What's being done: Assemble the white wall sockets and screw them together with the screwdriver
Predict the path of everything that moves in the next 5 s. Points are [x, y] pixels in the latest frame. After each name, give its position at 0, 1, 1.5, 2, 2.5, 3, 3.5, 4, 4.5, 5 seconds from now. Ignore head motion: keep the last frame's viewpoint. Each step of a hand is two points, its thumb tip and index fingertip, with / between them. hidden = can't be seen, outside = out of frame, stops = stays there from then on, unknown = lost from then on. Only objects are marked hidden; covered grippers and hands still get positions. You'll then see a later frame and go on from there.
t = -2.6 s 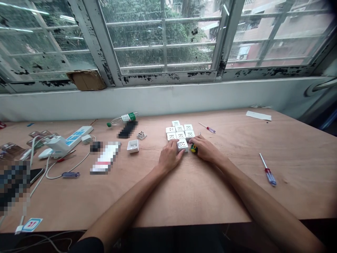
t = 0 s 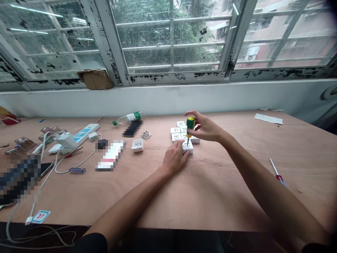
right hand: [189, 131]/[184, 118] [190, 132]/[186, 126] stops

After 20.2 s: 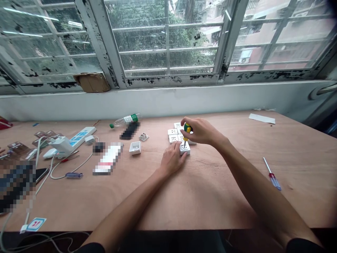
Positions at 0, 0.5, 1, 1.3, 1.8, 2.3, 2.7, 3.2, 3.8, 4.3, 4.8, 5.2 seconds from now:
green and yellow screwdriver: [187, 131] [201, 134] [200, 144] [199, 144] [197, 151] [196, 144] stops
hollow white socket cover: [135, 148] [135, 148] [135, 148] [135, 148] [135, 148] [135, 148] [135, 148] [135, 146] [148, 155] [157, 158] [167, 154] [167, 154]
socket base with metal contacts: [144, 137] [144, 137] [144, 137] [144, 137] [144, 137] [144, 137] [144, 137] [142, 138] [165, 147] [176, 152] stops
white wall socket: [173, 131] [173, 131] [173, 131] [173, 131] [173, 131] [173, 131] [173, 131] [173, 131] [173, 131] [173, 131] [172, 131] [162, 132]
white wall socket: [173, 138] [173, 138] [173, 138] [173, 138] [173, 138] [173, 138] [173, 138] [173, 138] [173, 138] [173, 138] [173, 139] [162, 139]
left hand: [186, 153]/[184, 144] [186, 153]/[184, 144] [186, 153]/[184, 144] [186, 153]/[184, 145] [185, 153]/[180, 153] [180, 156]/[179, 157] [176, 157]/[175, 158] [151, 140]/[146, 136] [165, 149]/[164, 146] [177, 155]/[178, 151] [180, 135]/[179, 131] [172, 134]/[171, 132]
right hand: [184, 132]/[182, 127] [198, 140]/[196, 140] [200, 149]/[196, 149] [197, 151]/[194, 151] [192, 153]/[193, 151] [188, 158]/[185, 156] [186, 160]/[180, 158] [182, 159]/[178, 158] [183, 158]/[178, 157] [185, 156]/[180, 154] stops

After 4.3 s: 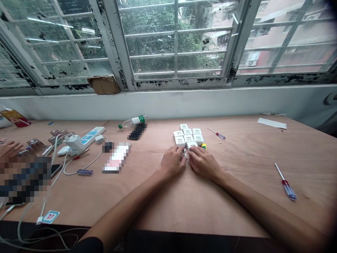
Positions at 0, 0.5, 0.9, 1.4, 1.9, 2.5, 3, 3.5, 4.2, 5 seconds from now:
hollow white socket cover: [164, 159] [174, 155] stops
white wall socket: [179, 134] [179, 133] [170, 134] [168, 134] [168, 134] [168, 134] hidden hidden hidden hidden
white wall socket: [180, 141] [180, 141] [169, 140] [171, 138] hidden hidden hidden hidden hidden hidden
white wall socket: [187, 131] [187, 131] [187, 131] [187, 132] [176, 133] [173, 132] hidden hidden hidden hidden
white wall socket: [189, 138] [189, 138] [189, 138] [187, 139] [178, 139] [177, 141] stops
white wall socket: [197, 131] [197, 131] [197, 131] [197, 131] [195, 130] [179, 135] [177, 132] stops
white wall socket: [199, 138] [199, 138] [199, 138] [199, 138] [197, 139] [185, 137] [185, 135] [188, 133] [199, 143] [199, 143]
left hand: [184, 157]/[184, 153] [187, 137]/[186, 133] [178, 136]/[177, 134] [190, 135]/[190, 130] [182, 137]/[179, 131] [180, 136]/[177, 130] [181, 134]/[174, 131] [182, 132]/[175, 130] [179, 132]/[177, 127] [177, 131]/[176, 129]
right hand: [192, 158]/[187, 156] [193, 157]/[190, 156] [193, 157]/[189, 156] [193, 158]/[188, 157] [188, 136]/[189, 134] [183, 138]/[181, 134] [183, 138]/[184, 132] [183, 134]/[186, 129] [188, 133]/[186, 127] [185, 136]/[181, 126]

